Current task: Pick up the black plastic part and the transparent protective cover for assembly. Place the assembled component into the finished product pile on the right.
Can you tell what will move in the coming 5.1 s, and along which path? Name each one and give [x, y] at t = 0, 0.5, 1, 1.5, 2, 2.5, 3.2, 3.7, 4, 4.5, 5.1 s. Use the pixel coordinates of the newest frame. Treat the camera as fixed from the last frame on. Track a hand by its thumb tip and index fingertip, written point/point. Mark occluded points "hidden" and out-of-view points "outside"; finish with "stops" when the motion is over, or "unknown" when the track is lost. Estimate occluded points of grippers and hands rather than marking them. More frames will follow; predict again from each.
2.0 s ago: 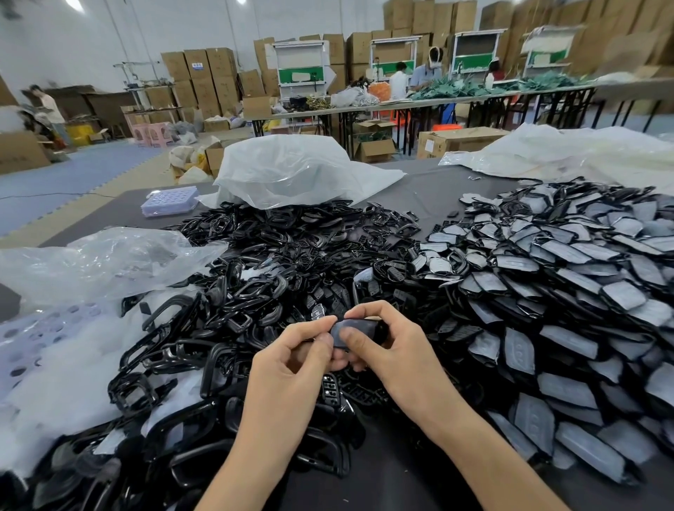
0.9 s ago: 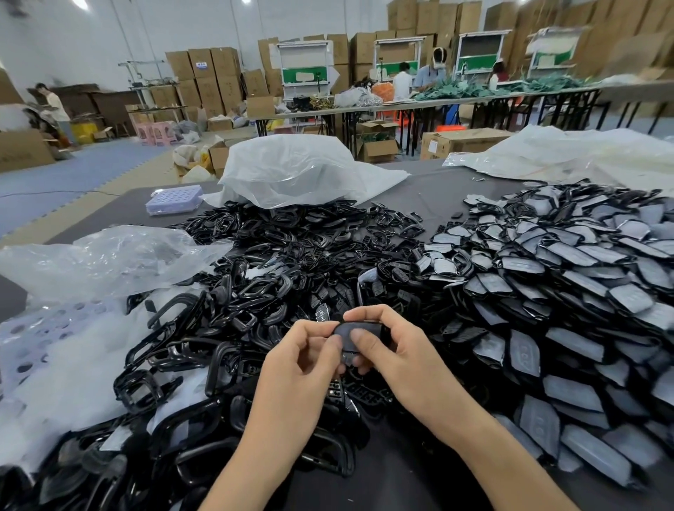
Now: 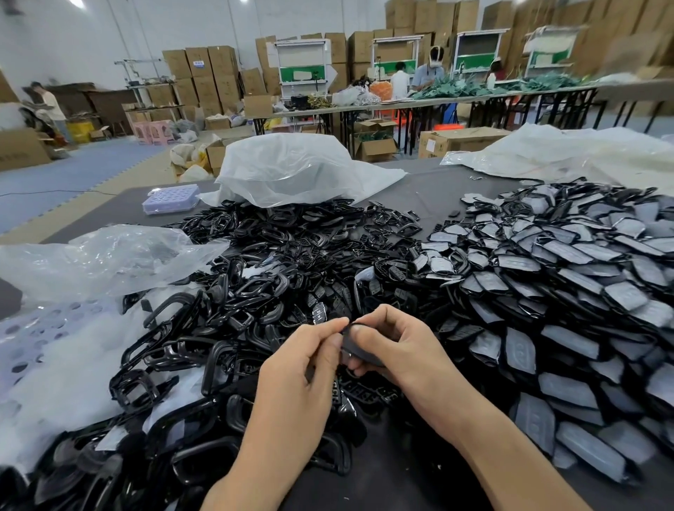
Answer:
black plastic part with translucent cover: [361, 346] [383, 329] [345, 344] [427, 299] [508, 255] stops
black plastic part: hidden hidden hidden hidden [335, 356] [313, 348] [316, 353] [288, 326] [274, 325] [323, 338] [305, 340]
left hand: [339, 335]/[353, 324] [373, 380]/[401, 352] [320, 333]/[329, 337] [362, 452]/[347, 397] [333, 357]/[326, 357] [288, 326]/[304, 315] [296, 332]/[306, 300] [287, 325]/[292, 305] [278, 329]/[273, 303] [304, 332]/[312, 326] [291, 326]/[291, 309]
right hand: [346, 331]/[354, 333] [372, 313]/[385, 322] [349, 338]/[346, 331] [508, 226]/[555, 221] [346, 346]/[334, 327] [334, 354]/[330, 327] [321, 366]/[327, 319] [316, 386]/[335, 366] [340, 373]/[344, 369] [347, 357]/[353, 358] [331, 355]/[320, 328]

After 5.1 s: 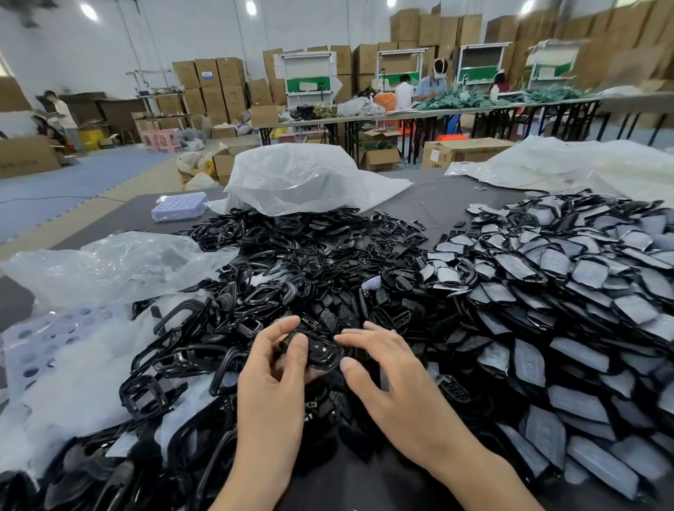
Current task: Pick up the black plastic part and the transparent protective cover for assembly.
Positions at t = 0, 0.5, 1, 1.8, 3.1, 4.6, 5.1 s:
black plastic part: [314, 350] [332, 355] [349, 343] [405, 298] [358, 349] [353, 348] [363, 365]
transparent protective cover: hidden hidden hidden [378, 369] [347, 351] [349, 348] [360, 366]
left hand: [301, 335]/[301, 318] [319, 347]/[324, 331] [326, 354]/[324, 331] [358, 370]/[370, 370] [333, 355]/[339, 343] [331, 353]/[341, 345] [341, 368]/[359, 349]
right hand: [340, 365]/[329, 338] [354, 347]/[339, 354] [354, 346]/[352, 340] [403, 306]/[402, 312] [357, 344]/[353, 337] [363, 341]/[349, 335] [348, 356]/[353, 355]

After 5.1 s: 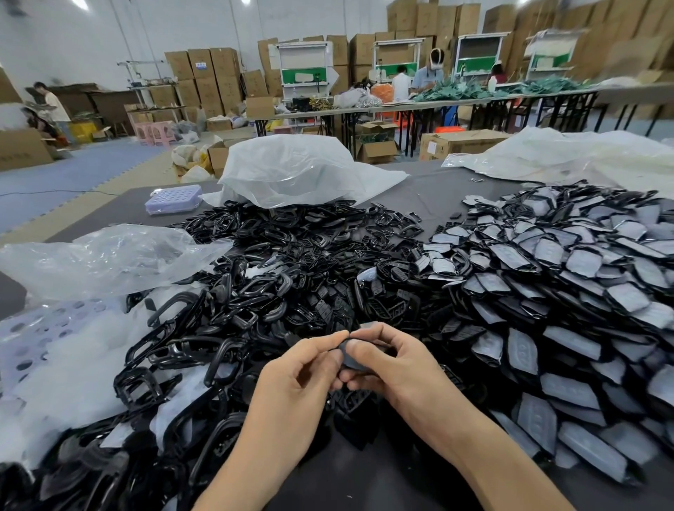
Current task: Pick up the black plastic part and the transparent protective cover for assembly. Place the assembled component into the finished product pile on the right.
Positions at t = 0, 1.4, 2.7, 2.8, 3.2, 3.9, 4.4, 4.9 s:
black plastic part: hidden hidden [340, 321] [344, 324] [385, 310] [358, 323] [332, 338] [349, 335]
left hand: [335, 357]/[353, 339] [325, 345]/[335, 343] [314, 347]/[309, 326] [305, 339]/[303, 332] [298, 332]/[298, 327] [303, 335]/[313, 311] [314, 335]/[311, 330] [326, 332]/[335, 319]
right hand: [342, 345]/[347, 344] [341, 346]/[336, 342] [327, 325]/[337, 303] [332, 326]/[339, 314] [398, 306]/[394, 302] [380, 316]/[377, 313] [347, 335]/[346, 330] [348, 332]/[352, 327]

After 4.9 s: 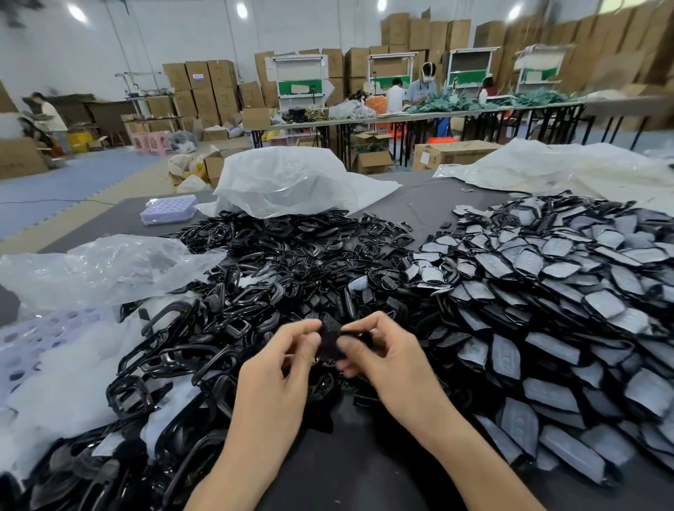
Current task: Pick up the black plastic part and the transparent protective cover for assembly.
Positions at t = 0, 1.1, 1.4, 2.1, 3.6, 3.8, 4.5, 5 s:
black plastic part: [339, 341] [380, 309] [375, 310] [355, 328] [354, 345] [357, 352] [375, 343] [371, 348]
transparent protective cover: hidden [341, 356] [337, 339] [349, 349] [350, 346] [354, 353] [375, 343] [370, 348]
left hand: [316, 338]/[325, 326] [321, 354]/[353, 339] [338, 342]/[349, 336] [333, 348]/[343, 337] [333, 348]/[342, 339] [338, 352]/[350, 340] [367, 385]/[394, 363] [333, 363]/[351, 340]
right hand: [338, 339]/[342, 333] [380, 307]/[382, 304] [377, 310]/[380, 307] [355, 333]/[353, 321] [342, 336]/[339, 331] [341, 344]/[342, 342] [364, 327]/[377, 337] [360, 334]/[369, 339]

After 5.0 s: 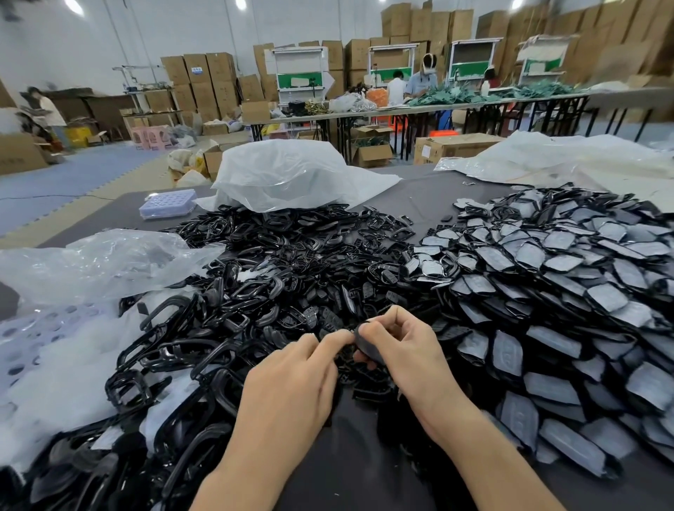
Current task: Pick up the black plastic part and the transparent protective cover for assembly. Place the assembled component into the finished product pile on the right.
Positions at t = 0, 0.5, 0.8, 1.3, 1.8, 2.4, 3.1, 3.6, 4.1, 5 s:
black plastic part: [369, 343] [367, 346] [372, 340] [343, 342] [372, 303] hidden hidden hidden hidden hidden
transparent protective cover: [368, 343] [366, 346] [372, 340] [342, 342] [372, 303] hidden hidden hidden hidden hidden
black plastic part: hidden hidden hidden hidden hidden hidden [400, 291] [387, 304] [376, 306] [335, 326]
left hand: [331, 358]/[349, 335] [348, 370]/[372, 351] [349, 371]/[375, 358] [325, 339]/[332, 336] [313, 330]/[321, 316] [267, 278]/[270, 267] [352, 316]/[357, 307] [320, 328]/[323, 317] [322, 332]/[332, 328] [321, 327]/[319, 314]
right hand: [358, 329]/[367, 334] [358, 329]/[370, 335] [361, 322]/[375, 333] [336, 337]/[329, 325] [388, 307]/[367, 296] [409, 290]/[405, 265] [403, 296]/[398, 291] [394, 304]/[394, 287] [388, 305]/[381, 286] [356, 319]/[346, 309]

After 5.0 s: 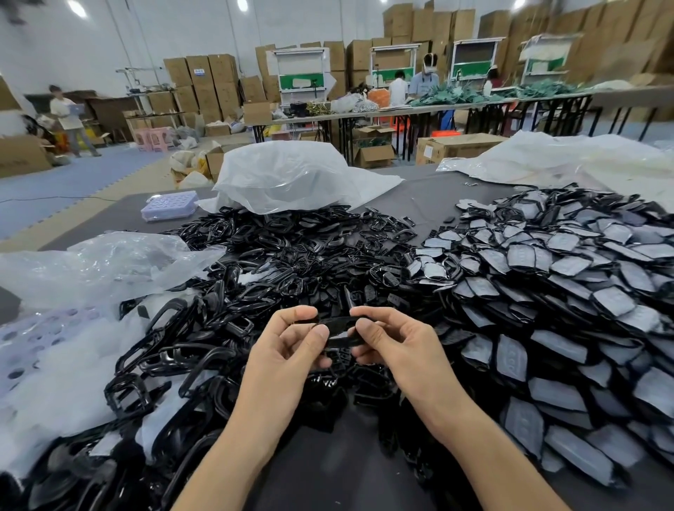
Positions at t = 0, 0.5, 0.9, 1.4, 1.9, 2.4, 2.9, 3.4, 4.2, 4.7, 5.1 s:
black plastic part: [337, 330] [336, 338] [341, 334] [399, 300] [390, 301] [353, 321] [337, 332] [350, 330] [376, 345] [384, 335] [338, 340]
transparent protective cover: hidden hidden hidden [356, 335] [342, 329] [354, 342] [336, 333] [345, 331] [375, 346] [385, 335] [341, 340]
left hand: [323, 331]/[320, 317] [333, 339]/[334, 321] [330, 339]/[336, 327] [358, 336]/[353, 325] [329, 327]/[345, 312] [336, 337]/[339, 331] [325, 330]/[316, 321] [330, 336]/[337, 325] [346, 347]/[366, 327] [339, 339]/[359, 327] [315, 325]/[328, 322]
right hand: [358, 322]/[348, 312] [354, 323]/[340, 319] [349, 330]/[342, 319] [403, 300]/[409, 292] [393, 303]/[397, 295] [358, 329]/[363, 323] [348, 325]/[342, 322] [356, 323]/[348, 317] [362, 327]/[373, 333] [370, 316]/[388, 324] [345, 337]/[334, 321]

